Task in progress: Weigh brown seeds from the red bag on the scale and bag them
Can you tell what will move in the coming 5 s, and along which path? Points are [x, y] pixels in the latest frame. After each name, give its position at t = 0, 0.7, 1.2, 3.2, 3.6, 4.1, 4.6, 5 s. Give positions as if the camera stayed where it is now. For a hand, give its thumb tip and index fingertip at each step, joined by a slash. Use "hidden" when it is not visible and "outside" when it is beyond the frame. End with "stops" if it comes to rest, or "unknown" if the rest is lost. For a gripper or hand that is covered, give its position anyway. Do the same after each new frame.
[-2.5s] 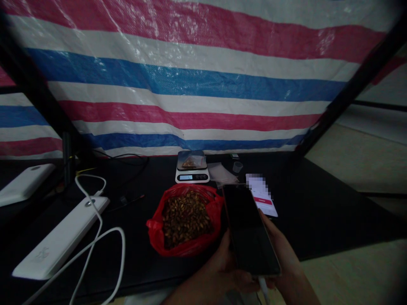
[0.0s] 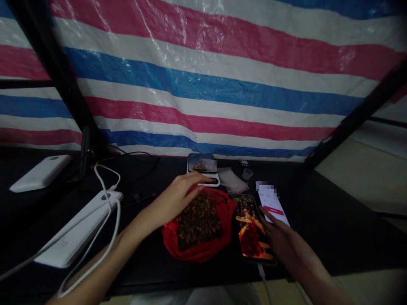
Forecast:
small clear plastic cup: [247, 174] [247, 174] [247, 174] [246, 174] [208, 207] [199, 212] [191, 218] [205, 197]
left hand: [205, 194]/[214, 191] [200, 228]/[206, 218] [189, 234]/[198, 222] [189, 202]/[188, 189] [188, 191]/[186, 199] [187, 183]/[188, 194] [186, 180]/[188, 193] [185, 178]/[188, 174]

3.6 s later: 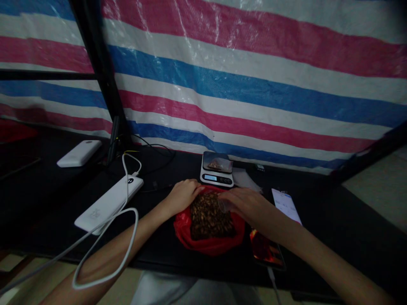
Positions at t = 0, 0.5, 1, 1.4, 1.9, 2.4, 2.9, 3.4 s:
small clear plastic cup: [224, 204] [215, 208] [206, 212] [225, 195] [250, 171] [245, 152] [233, 152] hidden
left hand: [204, 186]/[201, 194] [204, 179]/[203, 190] [203, 176]/[203, 188] [202, 173]/[206, 170] [224, 173]/[228, 163] [230, 163]/[232, 157] [227, 163]/[228, 159] [225, 164]/[225, 152]
right hand: [233, 206]/[218, 202] [218, 215]/[202, 211] [205, 218]/[197, 205] [224, 203]/[221, 185] [249, 176]/[249, 166] [244, 157]/[242, 146] [244, 154]/[227, 150] [253, 172]/[232, 164]

